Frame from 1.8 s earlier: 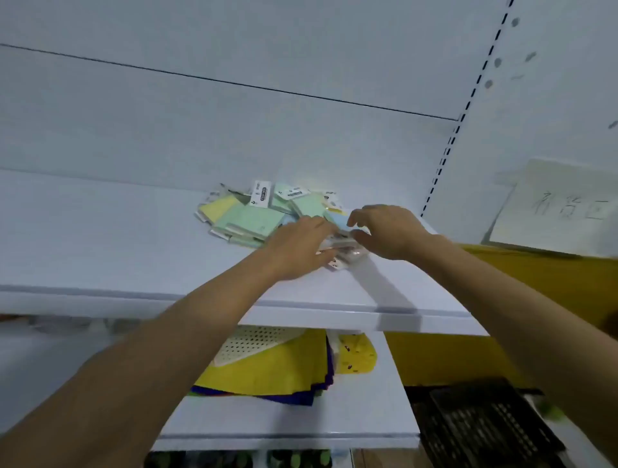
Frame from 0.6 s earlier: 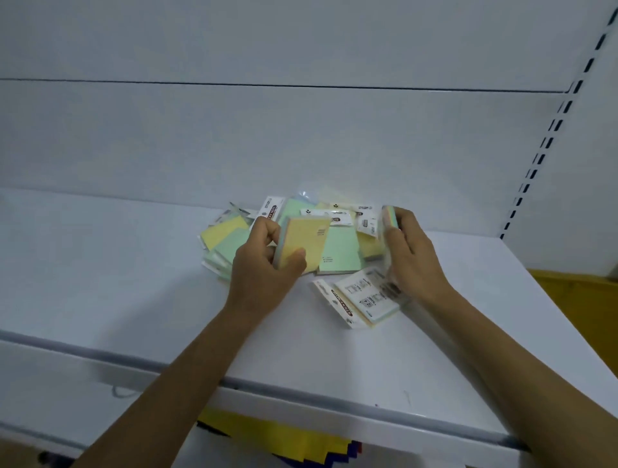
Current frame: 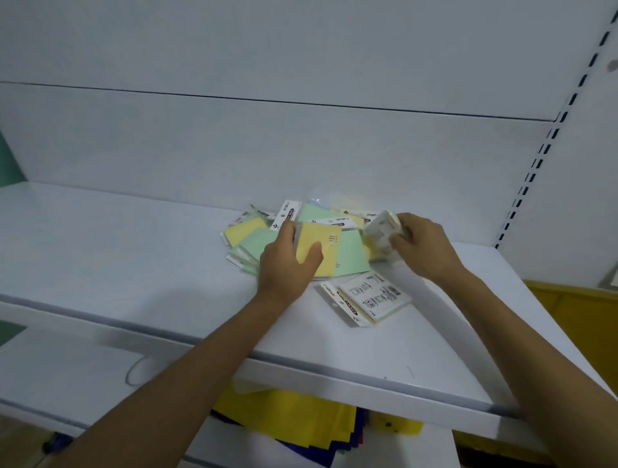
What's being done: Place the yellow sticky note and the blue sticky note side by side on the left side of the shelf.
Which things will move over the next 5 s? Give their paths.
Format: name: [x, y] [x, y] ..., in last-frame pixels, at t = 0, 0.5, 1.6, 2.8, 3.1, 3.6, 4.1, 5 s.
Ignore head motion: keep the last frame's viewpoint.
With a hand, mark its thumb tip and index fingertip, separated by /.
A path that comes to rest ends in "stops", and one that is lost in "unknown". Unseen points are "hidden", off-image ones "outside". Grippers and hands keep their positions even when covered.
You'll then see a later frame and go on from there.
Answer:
yellow sticky note pack: [319, 247] [154, 272] outside [63, 175] [72, 176] [67, 175] [72, 168] [71, 169]
blue sticky note pack: [383, 234] [168, 209] outside [132, 186] [136, 181] [145, 181] [134, 179] [140, 178]
left hand: [322, 242]/[305, 240] [145, 240]/[160, 223] outside [54, 177]/[55, 164] [63, 175]/[62, 173] [62, 177]/[54, 161] [64, 176]/[52, 175] [66, 178]/[54, 177]
right hand: [400, 236]/[398, 236] [127, 254]/[141, 224] outside [108, 190]/[130, 187] [116, 186]/[133, 188] [128, 191]/[139, 186] [127, 194]/[119, 190] [130, 195]/[127, 191]

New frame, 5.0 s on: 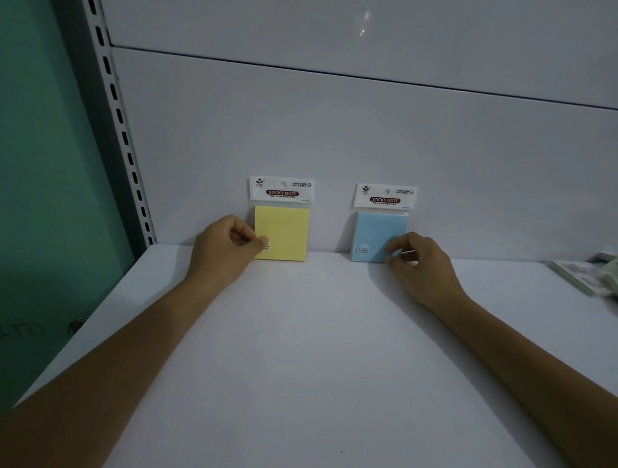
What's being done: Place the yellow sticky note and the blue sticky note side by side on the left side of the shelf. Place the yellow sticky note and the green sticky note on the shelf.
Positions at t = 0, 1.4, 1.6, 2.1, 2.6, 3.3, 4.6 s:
left hand: [265, 237]/[253, 238] [521, 321]/[514, 264] outside outside outside outside outside
right hand: [392, 258]/[389, 251] [614, 378]/[614, 351] outside unknown

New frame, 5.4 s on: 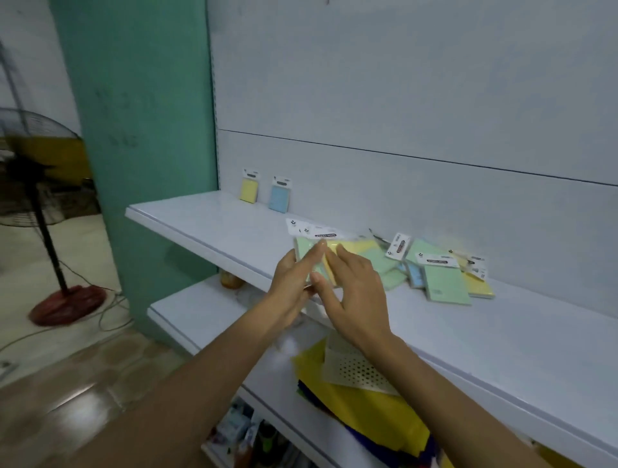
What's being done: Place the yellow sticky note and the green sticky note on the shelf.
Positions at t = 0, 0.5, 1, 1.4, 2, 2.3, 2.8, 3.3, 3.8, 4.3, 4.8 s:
green sticky note pack: [306, 249] [149, 237] [198, 219] [226, 209] [255, 199] [280, 193] [302, 204] [304, 203] [307, 201] [309, 202] [312, 203]
yellow sticky note pack: [331, 254] [177, 238] [98, 228] [152, 207] [217, 187] [240, 188] [251, 190] stops
left hand: [321, 243]/[326, 248] [158, 231]/[117, 204] [102, 229]/[103, 221] [150, 204]/[153, 199] [216, 187]/[216, 183] [239, 190]/[236, 186] [246, 190]/[240, 190] [247, 189]/[241, 192] stops
right hand: [318, 274]/[321, 254] [182, 235]/[180, 238] [104, 219]/[102, 223] [172, 192]/[158, 195] [254, 200]/[258, 190] [279, 198]/[286, 186] [302, 202]/[307, 196] [295, 197]/[318, 200] [294, 201]/[319, 200] [296, 203]/[321, 202] [296, 206]/[324, 200]

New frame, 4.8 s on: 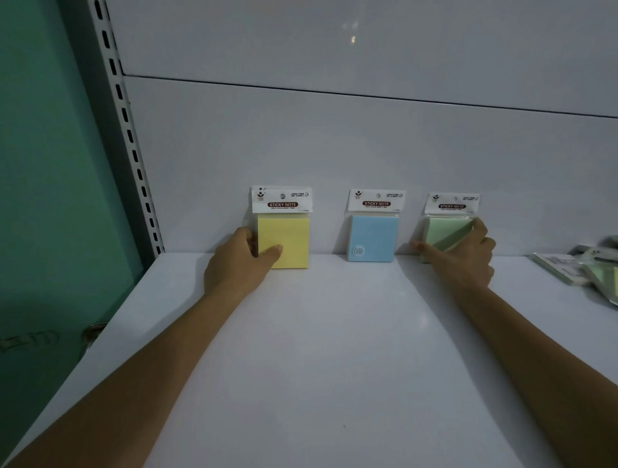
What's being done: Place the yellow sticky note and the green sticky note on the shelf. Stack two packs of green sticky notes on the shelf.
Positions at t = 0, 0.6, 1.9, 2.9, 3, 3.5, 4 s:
left hand: [279, 243]/[259, 240] [307, 235]/[264, 201] outside outside outside outside outside
right hand: [412, 243]/[474, 219] [384, 250]/[414, 207] outside outside outside outside outside

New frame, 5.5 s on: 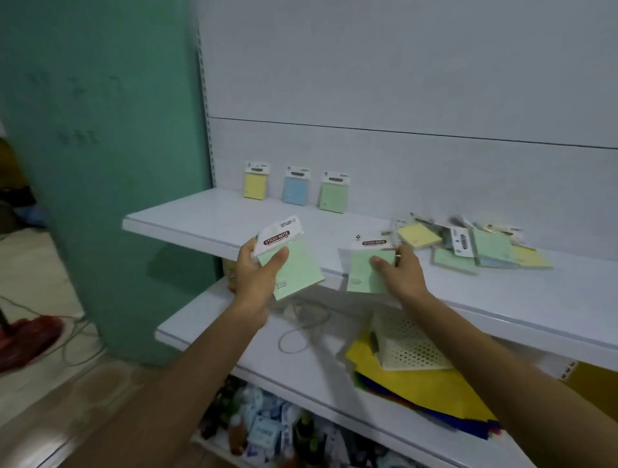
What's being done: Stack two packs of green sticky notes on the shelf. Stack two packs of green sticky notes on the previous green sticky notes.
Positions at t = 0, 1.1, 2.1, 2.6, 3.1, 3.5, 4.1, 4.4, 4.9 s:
green sticky note pack: [291, 262] [290, 210] [332, 200] [338, 199] [338, 199] stops
green sticky note pack: [370, 265] [322, 219] [348, 187] [340, 176] [340, 176] [340, 176] hidden hidden hidden
left hand: [286, 248]/[269, 235] [288, 200]/[289, 190] [331, 195]/[323, 192] [331, 198]/[330, 195] [331, 199]/[330, 197] [330, 201]/[328, 196] [326, 195]/[316, 184] [340, 195]/[340, 175] [419, 250]/[433, 227]
right hand: [374, 254]/[383, 252] [326, 218]/[331, 212] [349, 195]/[351, 184] [335, 199]/[348, 201] [328, 205]/[347, 204] [330, 202]/[347, 203] [342, 218]/[356, 214] [351, 231]/[363, 229] [420, 257]/[430, 259]

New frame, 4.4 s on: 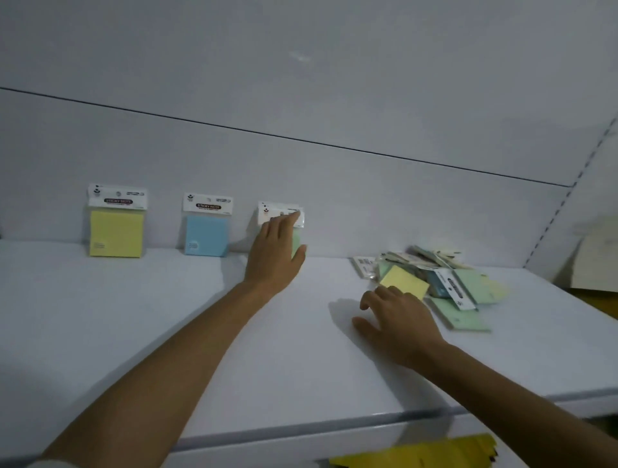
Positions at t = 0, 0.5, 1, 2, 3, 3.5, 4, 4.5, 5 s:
green sticky note pack: [460, 316] [460, 316] [460, 316] [464, 325] [435, 292] [433, 298] [445, 311] [294, 250] [266, 237]
green sticky note pack: [474, 287] [474, 287] [474, 287] [499, 298] [477, 298] [477, 300] [448, 256] [332, 242] [287, 253]
left hand: [302, 245]/[295, 214] [457, 326]/[457, 289] [486, 323]/[456, 297] [478, 310]/[443, 322] [440, 284]/[440, 274] [439, 291]/[438, 286] [438, 289]/[439, 285] [302, 244]/[302, 239] [265, 238]/[257, 230]
right hand: [352, 310]/[357, 298] [455, 333]/[455, 329] [500, 308]/[500, 280] [505, 289]/[518, 298] [482, 301]/[495, 305] [480, 304]/[499, 307] [457, 261]/[447, 256] [340, 247]/[340, 242] [295, 253]/[302, 248]

